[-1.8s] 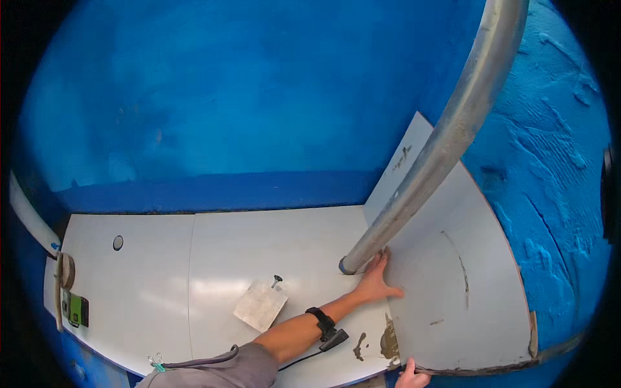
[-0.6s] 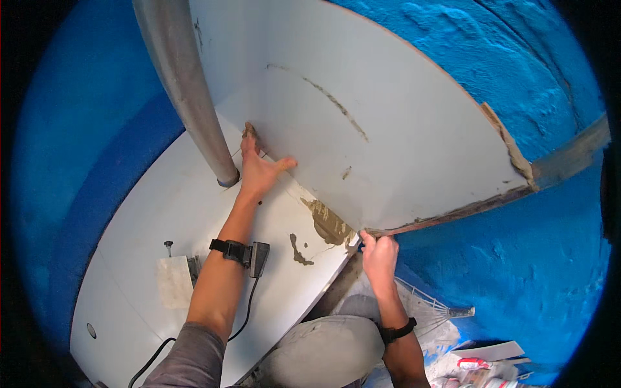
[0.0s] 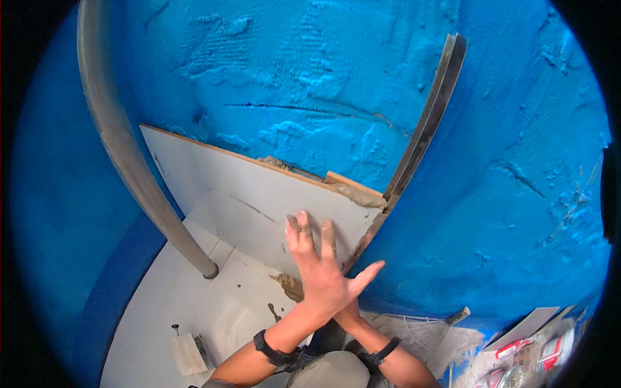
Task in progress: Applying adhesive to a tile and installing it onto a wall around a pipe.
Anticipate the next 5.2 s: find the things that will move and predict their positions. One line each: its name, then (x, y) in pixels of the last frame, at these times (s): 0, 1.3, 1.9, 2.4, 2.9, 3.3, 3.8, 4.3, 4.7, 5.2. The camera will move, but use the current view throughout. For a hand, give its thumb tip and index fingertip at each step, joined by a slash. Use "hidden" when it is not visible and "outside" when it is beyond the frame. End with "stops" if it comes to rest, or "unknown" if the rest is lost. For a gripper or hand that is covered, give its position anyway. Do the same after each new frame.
left hand: (372, 261)/(324, 218) (262, 244)/(217, 219) (258, 222)/(219, 197) (200, 213)/(188, 202) (191, 193)/(182, 188) (320, 237)/(283, 207) (321, 241)/(299, 210) (331, 243)/(303, 211) (358, 218)/(346, 188) (344, 224)/(326, 202)
right hand: (327, 290)/(330, 290) (328, 285)/(342, 292) (328, 283)/(343, 294) (329, 280)/(344, 292) (323, 282)/(338, 288) (325, 282)/(338, 282) (355, 314)/(361, 314) (321, 303)/(325, 302) (318, 299)/(318, 299) (316, 296)/(318, 296)

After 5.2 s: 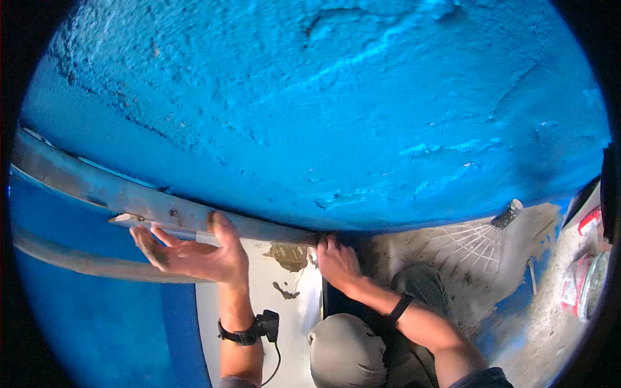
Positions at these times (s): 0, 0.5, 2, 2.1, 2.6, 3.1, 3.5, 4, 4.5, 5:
long metal straightedge strip: (165, 209) (165, 209) (169, 153) (163, 157) (148, 177) (171, 191) stops
left hand: (214, 212)/(145, 234) (284, 229)/(213, 236) (267, 262)/(248, 258) (268, 263)/(250, 259) (267, 264)/(252, 259) (327, 250)/(314, 258) (316, 251)/(306, 260) (239, 226)/(192, 230) (260, 229)/(174, 229) (262, 227)/(175, 226)
right hand: (321, 253)/(327, 249) (325, 264)/(327, 251) (322, 237)/(331, 235) (320, 235)/(328, 232) (302, 232)/(314, 232) (348, 242)/(339, 238) (337, 260)/(329, 248) (332, 263)/(330, 257) (299, 268)/(323, 264) (298, 263)/(310, 261)

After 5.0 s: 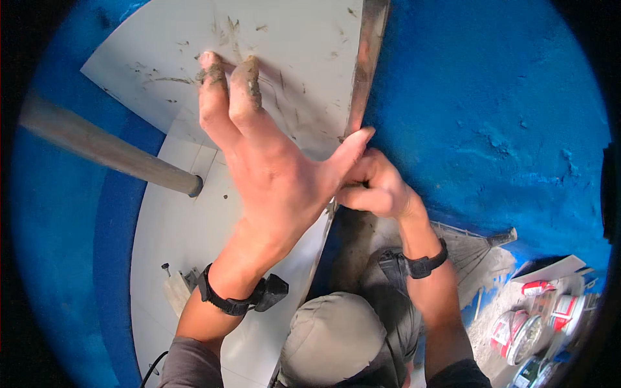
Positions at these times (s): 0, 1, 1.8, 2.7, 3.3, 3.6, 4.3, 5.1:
long metal straightedge strip: (372, 39) (372, 39) outside (552, 114) (497, 332) (454, 329) (503, 330) (503, 330)
left hand: (352, 133)/(250, 53) (258, 189)/(230, 175) (260, 189)/(236, 176) (257, 183)/(234, 172) (248, 185)/(228, 177) (233, 186)/(216, 173) outside (171, 3)/(216, 8)
right hand: (346, 198)/(353, 202) (361, 188)/(383, 190) unknown

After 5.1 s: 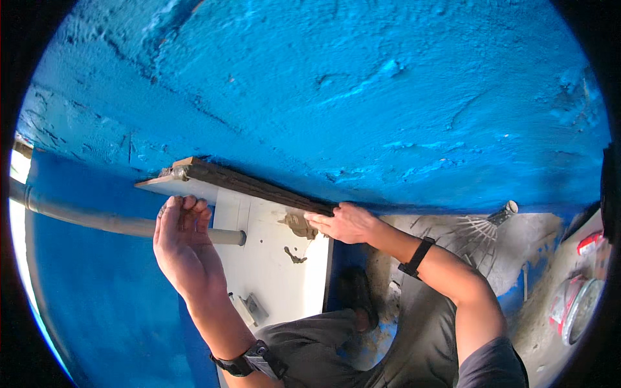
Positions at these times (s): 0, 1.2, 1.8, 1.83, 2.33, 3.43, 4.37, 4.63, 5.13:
left hand: (165, 207)/(177, 198) (155, 215)/(164, 209) (137, 235)/(144, 232) (137, 234)/(145, 232) (138, 225)/(147, 220) (148, 230)/(155, 225) (173, 206)/(187, 210) (158, 214)/(167, 210) (158, 221)/(167, 219)
right hand: (330, 227)/(313, 221) (259, 247)/(261, 242) (207, 237)/(204, 226) (203, 237)/(198, 226) (333, 237)/(327, 240) (302, 240)/(303, 236) (321, 249)/(315, 247) (403, 216)/(399, 214) (355, 233)/(367, 214)

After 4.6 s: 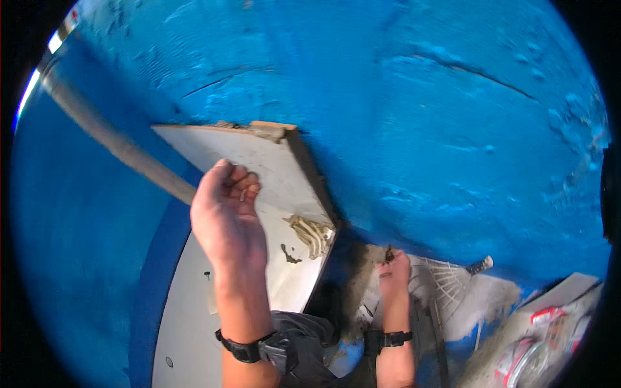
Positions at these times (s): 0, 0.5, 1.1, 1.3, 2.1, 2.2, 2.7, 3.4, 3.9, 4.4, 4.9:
right hand: (394, 250)/(392, 248) (361, 250)/(374, 238) (326, 246)/(327, 242) (324, 245)/(333, 244) (332, 234)/(337, 235) (332, 236)/(332, 237) (329, 239)/(326, 232) (331, 233)/(338, 229) (373, 236)/(368, 245) (431, 266)/(429, 262) (336, 256)/(343, 241)

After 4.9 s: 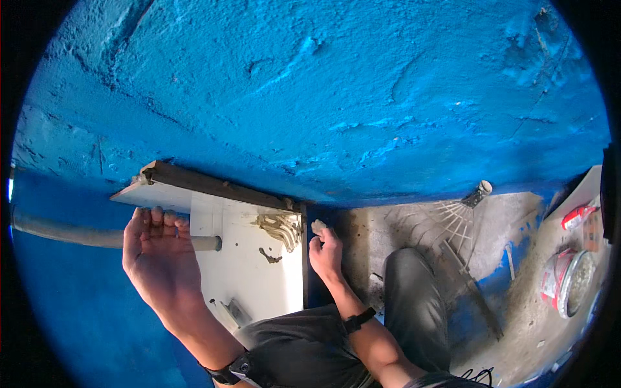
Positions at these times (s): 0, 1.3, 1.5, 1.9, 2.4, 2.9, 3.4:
left hand: (133, 216)/(142, 211) (139, 223)/(142, 216) (155, 204)/(135, 189) (170, 206)/(143, 175) (224, 217)/(216, 188) (170, 194)/(175, 196) (138, 214)/(146, 210)
right hand: (314, 238)/(314, 220) (232, 242)/(241, 192) (212, 248)/(199, 189) (232, 189)/(223, 182) (305, 191)/(300, 199) (346, 218)/(345, 219) (39, 209)/(33, 189)

